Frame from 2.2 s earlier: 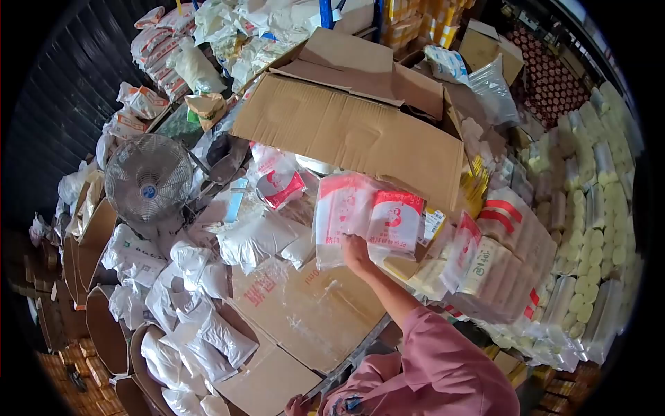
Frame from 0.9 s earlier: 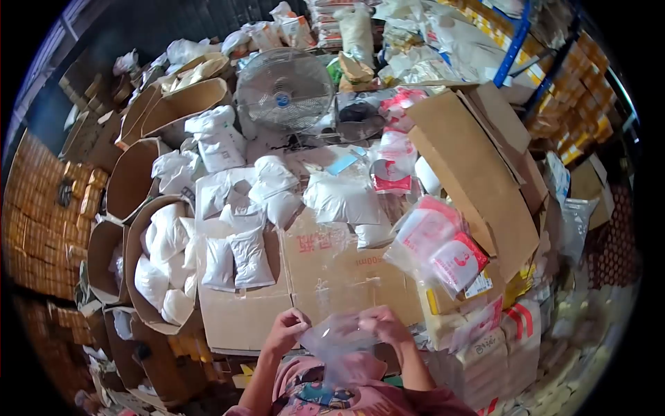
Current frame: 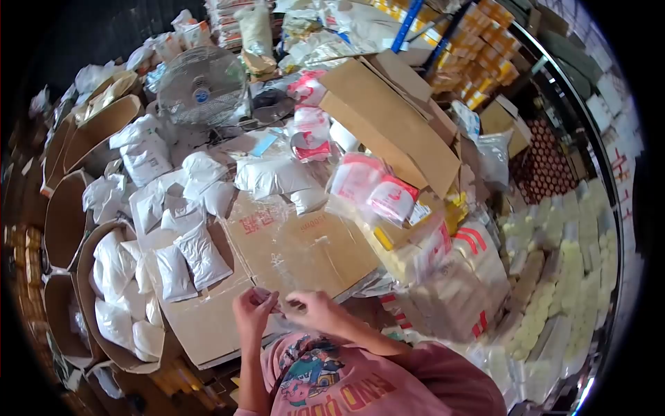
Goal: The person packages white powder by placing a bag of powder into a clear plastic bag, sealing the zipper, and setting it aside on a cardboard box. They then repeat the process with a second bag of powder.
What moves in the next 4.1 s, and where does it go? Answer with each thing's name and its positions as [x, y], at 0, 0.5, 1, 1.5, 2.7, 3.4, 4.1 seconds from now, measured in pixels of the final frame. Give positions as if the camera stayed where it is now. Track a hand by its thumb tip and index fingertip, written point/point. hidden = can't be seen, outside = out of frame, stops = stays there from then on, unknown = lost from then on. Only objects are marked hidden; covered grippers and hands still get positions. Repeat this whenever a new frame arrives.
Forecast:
clear plastic zip bag: [276, 317] [262, 328] [232, 353] [228, 356] [227, 343] [227, 360] [243, 354]
left hand: [274, 294]/[271, 299] [266, 318]/[268, 318] [244, 335]/[243, 335] [230, 336]/[233, 333] [225, 330]/[228, 329] [210, 345]/[218, 345] [226, 342]/[228, 341]
right hand: [292, 308]/[296, 299] [282, 330]/[276, 313] [256, 347]/[252, 336] [238, 349]/[234, 333] [232, 337]/[229, 328] [228, 343]/[229, 344] [242, 339]/[242, 338]

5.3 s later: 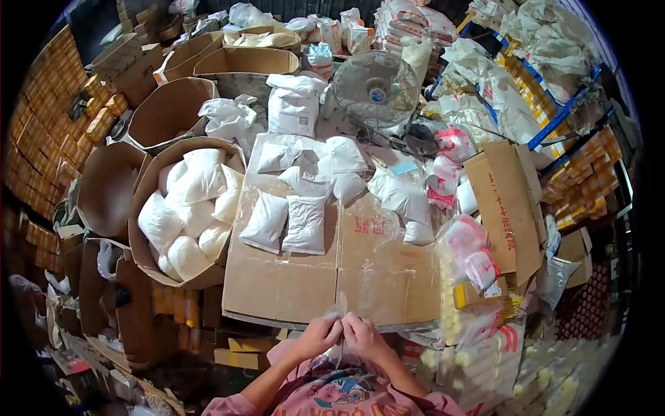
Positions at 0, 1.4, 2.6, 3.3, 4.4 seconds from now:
clear plastic zip bag: [338, 333] [323, 315] [442, 221] [427, 236] [365, 297]
bag of white powder: [403, 196] [403, 196] [403, 196] [396, 205] [352, 270]
left hand: [342, 323]/[338, 327] [306, 302]/[299, 304] [428, 208]/[429, 211] [415, 230]/[416, 235] [361, 299]/[367, 294]
right hand: [345, 322]/[348, 325] [348, 332]/[342, 328] [440, 212]/[442, 222] [421, 208]/[418, 214] [363, 303]/[366, 302]

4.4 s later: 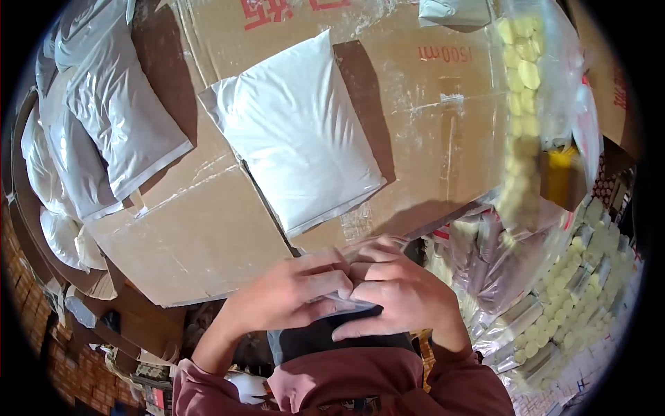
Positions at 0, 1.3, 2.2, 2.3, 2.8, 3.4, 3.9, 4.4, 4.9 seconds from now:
clear plastic zip bag: [348, 281] [347, 244] [355, 335] [339, 315] [302, 292] [307, 298] [298, 302] [302, 300] [292, 283]
bag of white powder: [296, 133] [296, 133] [315, 215] [303, 215] [284, 214] [278, 212] [278, 218] [291, 225] [282, 209]
left hand: [338, 301]/[350, 285] [302, 242]/[288, 232] [256, 331]/[268, 324] [243, 307]/[254, 308] [242, 290]/[223, 284] [279, 315]/[250, 299] [246, 299]/[238, 299] [222, 267]/[253, 279] [239, 244]/[232, 255]
right hand: [347, 319]/[355, 293] [383, 223]/[387, 203] [424, 271]/[417, 252] [400, 264]/[390, 247] [380, 265]/[381, 235] [357, 236]/[375, 224] [343, 257]/[367, 260] [351, 242]/[338, 229] [335, 223]/[350, 224]

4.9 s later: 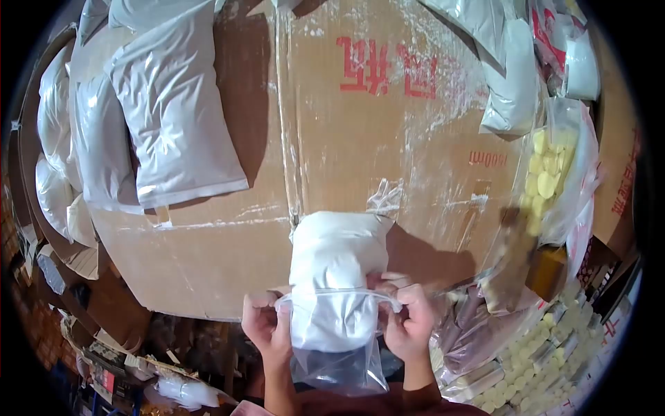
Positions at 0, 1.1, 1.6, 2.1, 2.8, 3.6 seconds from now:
clear plastic zip bag: [337, 343] [357, 340] [356, 342] [347, 349] [354, 356] [353, 291]
bag of white powder: [336, 279] [347, 289] [347, 301] [342, 307] [347, 315] [341, 284]
left hand: [288, 301]/[277, 308] [305, 295]/[298, 304] [326, 288]/[300, 300] [315, 311]/[313, 327] [315, 302]/[309, 306] [287, 339]/[298, 321]
right hand: [379, 300]/[393, 305] [380, 284]/[395, 291] [369, 281]/[385, 286] [374, 309]/[364, 319] [375, 292]/[372, 299] [412, 331]/[416, 324]

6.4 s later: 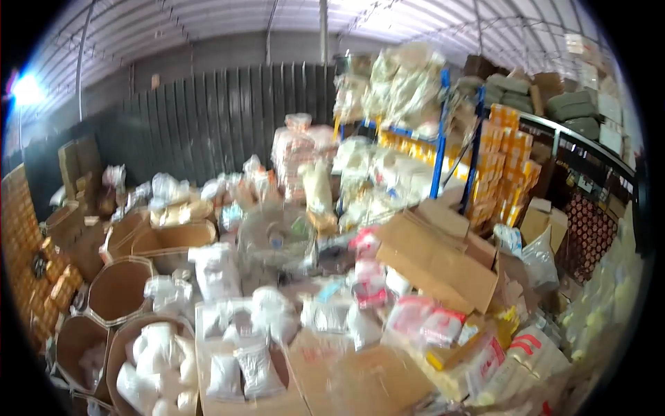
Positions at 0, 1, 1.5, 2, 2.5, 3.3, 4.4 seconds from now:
bag of white powder: hidden outside [328, 415] [327, 414] [329, 415] outside outside

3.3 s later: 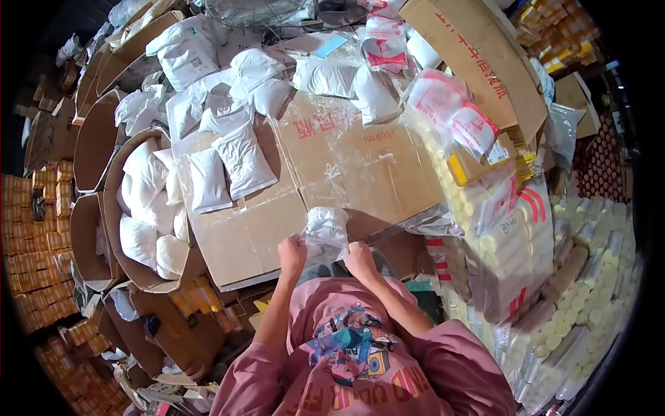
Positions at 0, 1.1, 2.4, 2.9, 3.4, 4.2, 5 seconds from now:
clear plastic zip bag: [325, 234] [323, 257] [327, 251] [329, 250] [314, 170] [321, 202] [324, 203]
bag of white powder: [325, 227] [323, 254] [327, 247] [330, 246] [312, 162] [321, 198] [324, 201]
left hand: [301, 240]/[300, 243] [301, 265]/[301, 265] [300, 268]/[296, 266] [299, 258]/[295, 258] [293, 202]/[290, 204] [340, 234]/[337, 232] [350, 222]/[349, 220]
right hand: [345, 246]/[350, 252] [349, 259]/[349, 258] [351, 267]/[349, 256] [352, 253]/[356, 251] [346, 192]/[347, 190] [350, 220]/[350, 223] [354, 217]/[355, 218]

